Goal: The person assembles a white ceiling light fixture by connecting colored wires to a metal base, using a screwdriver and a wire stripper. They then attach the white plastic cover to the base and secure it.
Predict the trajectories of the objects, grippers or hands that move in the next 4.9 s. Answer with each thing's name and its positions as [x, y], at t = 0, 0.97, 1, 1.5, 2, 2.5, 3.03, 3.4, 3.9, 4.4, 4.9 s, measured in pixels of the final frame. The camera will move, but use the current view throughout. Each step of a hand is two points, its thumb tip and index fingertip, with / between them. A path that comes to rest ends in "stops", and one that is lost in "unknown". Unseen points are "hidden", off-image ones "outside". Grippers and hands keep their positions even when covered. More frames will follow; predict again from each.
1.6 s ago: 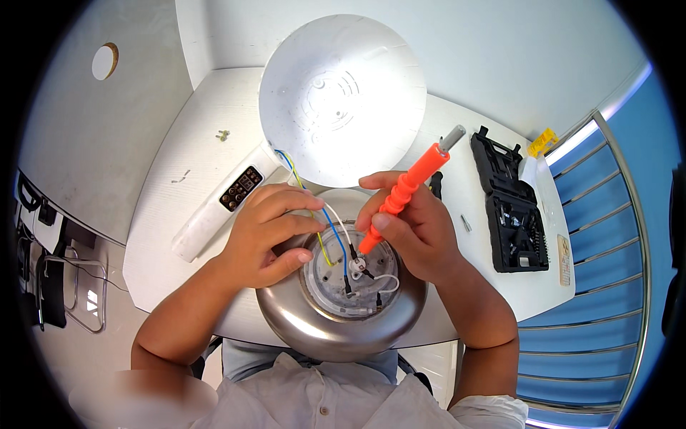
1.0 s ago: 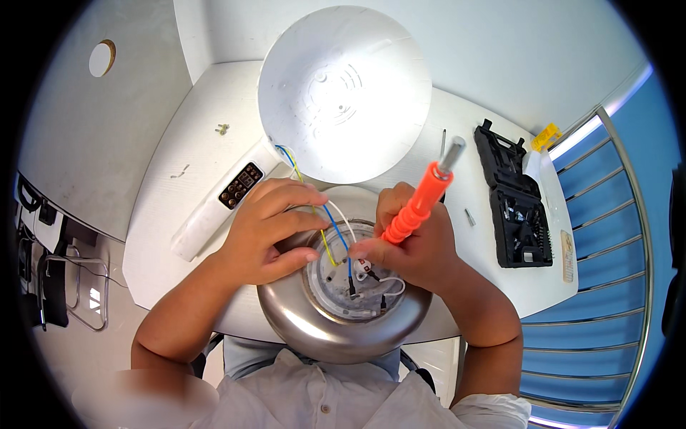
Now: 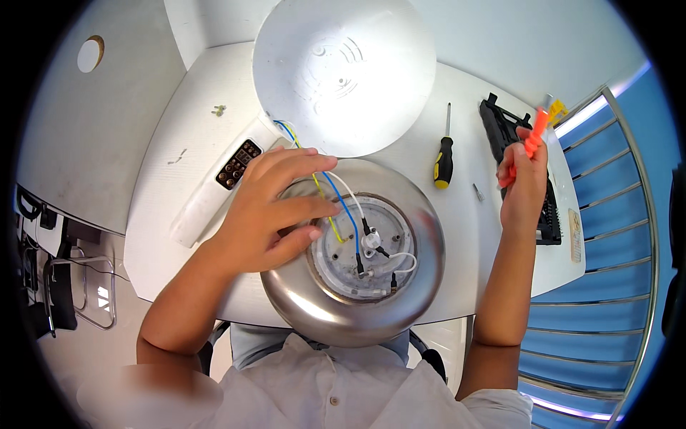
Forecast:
orange flexible screwdriver shaft: [531, 145] [397, 227] [396, 229] [521, 121] [484, 155] [488, 182] stops
round steel base with wires: [353, 253] [341, 255] [342, 255] [350, 253] [364, 254] [362, 246] [354, 231] [359, 231] [345, 228] [330, 230] [341, 230]
small metal socket: [478, 193] [478, 193] [478, 193] [478, 193] [478, 193] [478, 186] [498, 171] [508, 174] [451, 188] [502, 188] [530, 189]
left hand: [313, 232]/[325, 215] [319, 245]/[329, 229] [320, 245]/[330, 229] [327, 269]/[354, 240] [321, 286]/[321, 251] [323, 274]/[312, 238] [315, 255]/[297, 222] [318, 256]/[298, 223] [325, 259]/[317, 226] [329, 258]/[323, 228] [323, 259]/[316, 228]
right hand: [515, 146]/[516, 132] [426, 228]/[415, 217] [426, 228]/[414, 218] [530, 139]/[529, 124] [491, 176]/[485, 167] [480, 188]/[481, 185] [492, 167]/[486, 153] [511, 163]/[504, 166] [455, 196]/[452, 186] [378, 198]/[373, 191] [382, 193]/[378, 185]

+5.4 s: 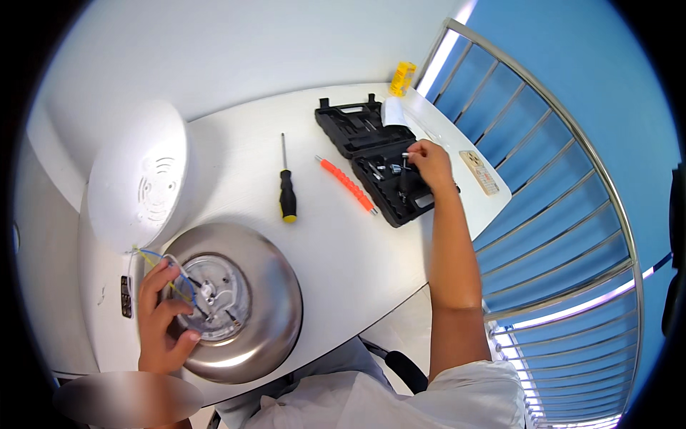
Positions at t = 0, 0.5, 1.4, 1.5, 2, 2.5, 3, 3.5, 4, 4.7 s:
round steel base with wires: [227, 302] [227, 304] [230, 303] [230, 303] [231, 302] [229, 302] [222, 304] [199, 314] [196, 325] [196, 325]
small metal socket: hidden hidden hidden hidden [381, 165] [423, 154] [400, 162] [209, 286] hidden hidden
left hand: [200, 333]/[183, 314] [187, 335]/[167, 319] [188, 336]/[169, 320] unknown
right hand: [407, 156]/[407, 151] [422, 161]/[418, 157] [384, 167]/[380, 162] [381, 169]/[376, 163] [384, 168]/[386, 162] [423, 158]/[429, 147] [400, 171]/[398, 160] [224, 288]/[203, 283] [226, 296]/[211, 295] [236, 289]/[220, 288]

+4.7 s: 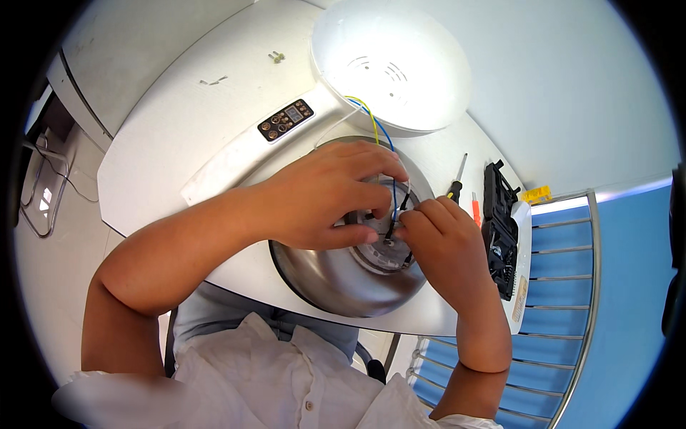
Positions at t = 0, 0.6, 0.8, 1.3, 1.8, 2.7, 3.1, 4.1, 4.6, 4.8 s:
round steel base with wires: [350, 228] [351, 229] [352, 230] [352, 230] [352, 230] [353, 230] [367, 225] [379, 234] stops
small metal socket: hidden hidden hidden [414, 217] hidden hidden [490, 209] [492, 242] hidden hidden
right hand: [412, 238]/[410, 227] [419, 235]/[420, 231] [417, 229]/[418, 222] [427, 226]/[426, 215] [420, 238]/[418, 229] [413, 240]/[415, 236] [492, 214]/[493, 211] [497, 242]/[491, 244] [482, 238]/[486, 235] [491, 238]/[494, 237]

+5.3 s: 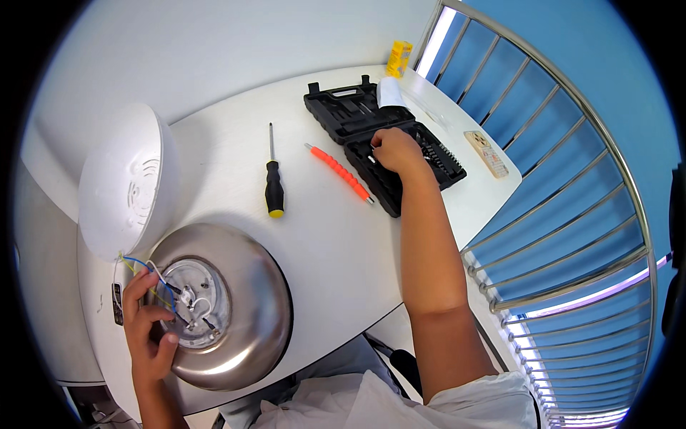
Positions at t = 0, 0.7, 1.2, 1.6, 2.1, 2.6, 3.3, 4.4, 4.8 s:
black strip of screwdriver bits: [449, 158] [449, 158] hidden hidden hidden [440, 151] [443, 145] [457, 150] [452, 152]
right hand: [378, 151]/[373, 147] [400, 131]/[395, 126] [429, 139]/[423, 131] [433, 147]/[434, 139] [435, 144]/[437, 138] [437, 148]/[432, 139] [435, 148]/[433, 137] [457, 139]/[447, 127] [449, 138]/[442, 127]

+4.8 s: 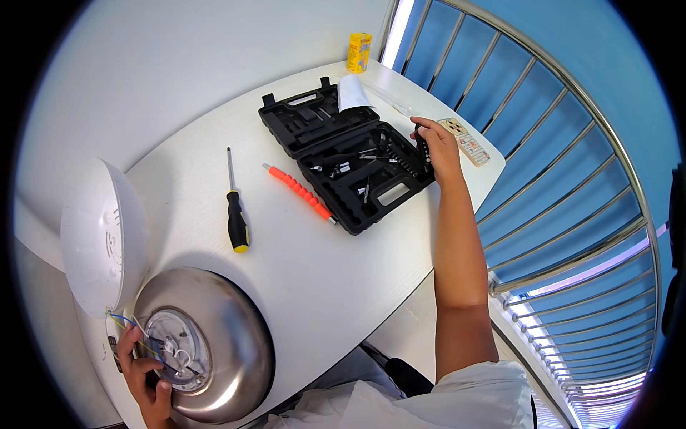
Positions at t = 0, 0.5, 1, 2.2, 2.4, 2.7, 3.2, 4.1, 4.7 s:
black and yellow screwdriver: [235, 208] [235, 208] [235, 208] [235, 208] [235, 208] [235, 208] [235, 208] [239, 198] [236, 185]
black strip of screwdriver bits: [422, 149] [404, 152] [393, 152] stops
left hand: [164, 378]/[156, 370] [164, 377]/[156, 368] [164, 377]/[156, 367] [162, 367]/[160, 361] [156, 364]/[156, 360] [147, 359]/[151, 356] [107, 357]/[104, 353] [122, 332]/[110, 316] [116, 346]/[98, 327]
right hand: [419, 133]/[410, 122] [397, 134]/[400, 117] [445, 124]/[436, 118] [219, 228]/[209, 222] [169, 315]/[154, 307] [181, 295]/[168, 297] [178, 307]/[170, 307] [240, 236]/[236, 214] [254, 201]/[235, 180]

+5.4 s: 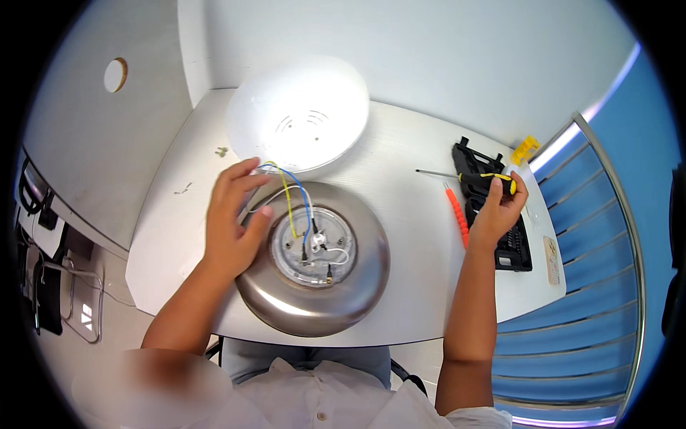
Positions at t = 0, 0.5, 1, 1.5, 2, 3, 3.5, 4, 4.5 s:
white plastic cover with handle: [298, 116] [298, 116] [300, 119] [303, 116] [305, 121] [307, 84] [322, 89] [311, 56] [276, 54]
black and yellow screwdriver: [474, 180] [490, 193] [481, 198] [464, 193] [462, 193] [459, 193] [457, 192] [458, 185] [402, 184]
left hand: [266, 209]/[264, 179] [192, 166]/[187, 145] [222, 205]/[225, 208] [225, 200]/[248, 199] [209, 173]/[242, 187] [230, 213]/[235, 160] [202, 239]/[203, 174] [207, 284]/[208, 193] [214, 293]/[210, 208]
right hand: [497, 179]/[512, 172] [526, 191]/[541, 182] [522, 192]/[533, 179] [512, 188]/[521, 174] [510, 188]/[519, 173] [502, 190]/[513, 175] [494, 186]/[504, 172] [456, 187]/[469, 176] [399, 213]/[391, 202]

